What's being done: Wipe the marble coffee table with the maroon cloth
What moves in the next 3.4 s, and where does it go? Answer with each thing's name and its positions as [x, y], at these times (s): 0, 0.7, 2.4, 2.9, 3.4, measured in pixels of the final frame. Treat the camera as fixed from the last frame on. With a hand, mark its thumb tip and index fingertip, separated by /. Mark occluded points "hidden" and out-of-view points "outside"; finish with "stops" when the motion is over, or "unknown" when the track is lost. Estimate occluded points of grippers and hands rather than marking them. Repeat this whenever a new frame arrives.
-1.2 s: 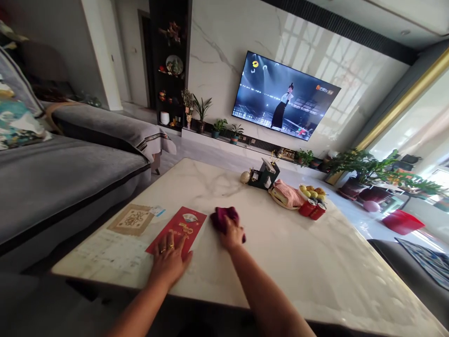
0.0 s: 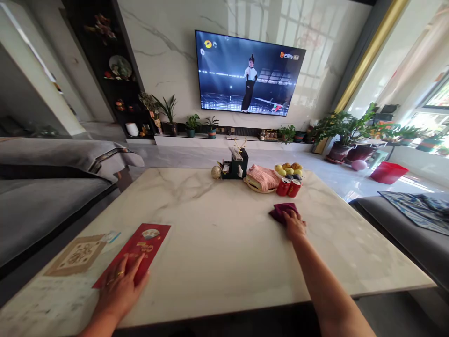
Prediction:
maroon cloth: [284, 213] [238, 226] [232, 252] [149, 301] [334, 261]
right hand: [287, 221]/[282, 211] [237, 242]/[235, 223] [233, 282]/[230, 252] [152, 336]/[143, 316] [348, 280]/[332, 259]

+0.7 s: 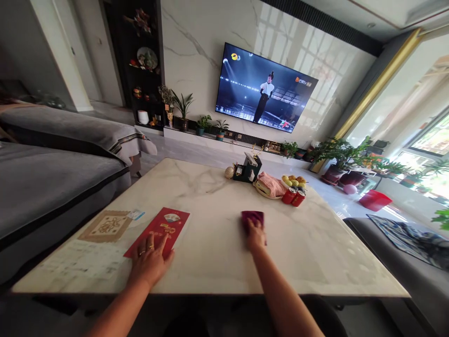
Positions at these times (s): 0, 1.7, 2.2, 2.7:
maroon cloth: [252, 222] [247, 243] [182, 270] [332, 264]
left hand: [168, 250]/[163, 235] [167, 240]/[164, 231] [162, 243]/[162, 232] [165, 240]/[163, 231]
right hand: [251, 235]/[248, 219] [248, 268]/[245, 242] [186, 298]/[176, 282] [343, 279]/[330, 262]

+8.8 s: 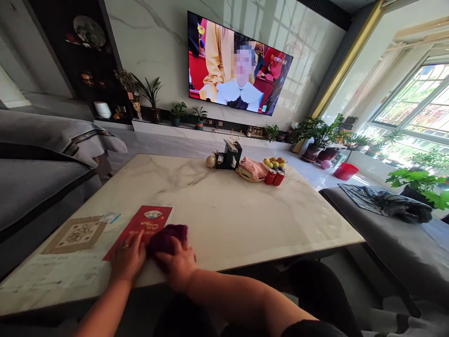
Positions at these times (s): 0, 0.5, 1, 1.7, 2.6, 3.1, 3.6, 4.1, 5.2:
maroon cloth: [168, 241] [229, 237] [278, 212] [306, 203] [327, 224] [269, 217] [334, 208] hidden [264, 217]
right hand: [161, 275]/[155, 254] [240, 254]/[230, 243] [279, 232]/[276, 214] [313, 211]/[305, 204] [327, 237]/[323, 225] [278, 224]/[270, 220] [337, 214]/[334, 209] unknown

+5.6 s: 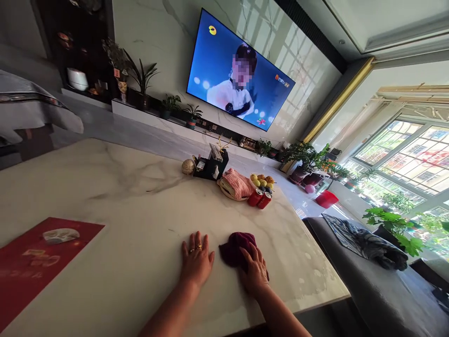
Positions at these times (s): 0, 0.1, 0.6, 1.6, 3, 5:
maroon cloth: [238, 250] [236, 247] [237, 213] [291, 222] hidden [327, 266]
left hand: [208, 251]/[204, 236] [208, 252]/[204, 236] [208, 253]/[204, 237] [208, 249]/[202, 236] [205, 253]/[201, 238] [242, 268]/[240, 250]
right hand: [242, 272]/[240, 249] [241, 265]/[239, 245] [240, 221]/[241, 208] [294, 231]/[291, 221] unknown

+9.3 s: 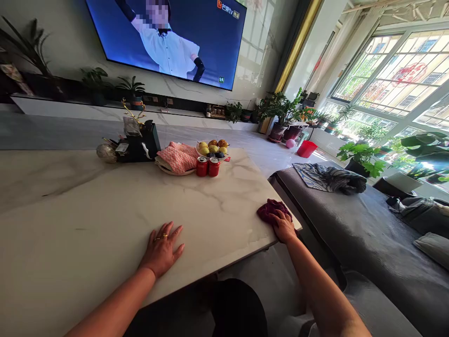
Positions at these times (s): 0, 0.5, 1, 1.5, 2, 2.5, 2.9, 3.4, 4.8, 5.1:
maroon cloth: [274, 213] [280, 217] [282, 219] [282, 214] [263, 180] [262, 182] [289, 222] [274, 223] [249, 179] [261, 204]
right hand: [276, 225]/[270, 215] [281, 233]/[277, 217] [291, 236]/[282, 221] [284, 224]/[281, 213] [261, 179]/[262, 174] [265, 189]/[261, 182] [296, 239]/[286, 226] [273, 233]/[274, 221] [251, 189]/[246, 181] [269, 218]/[259, 207]

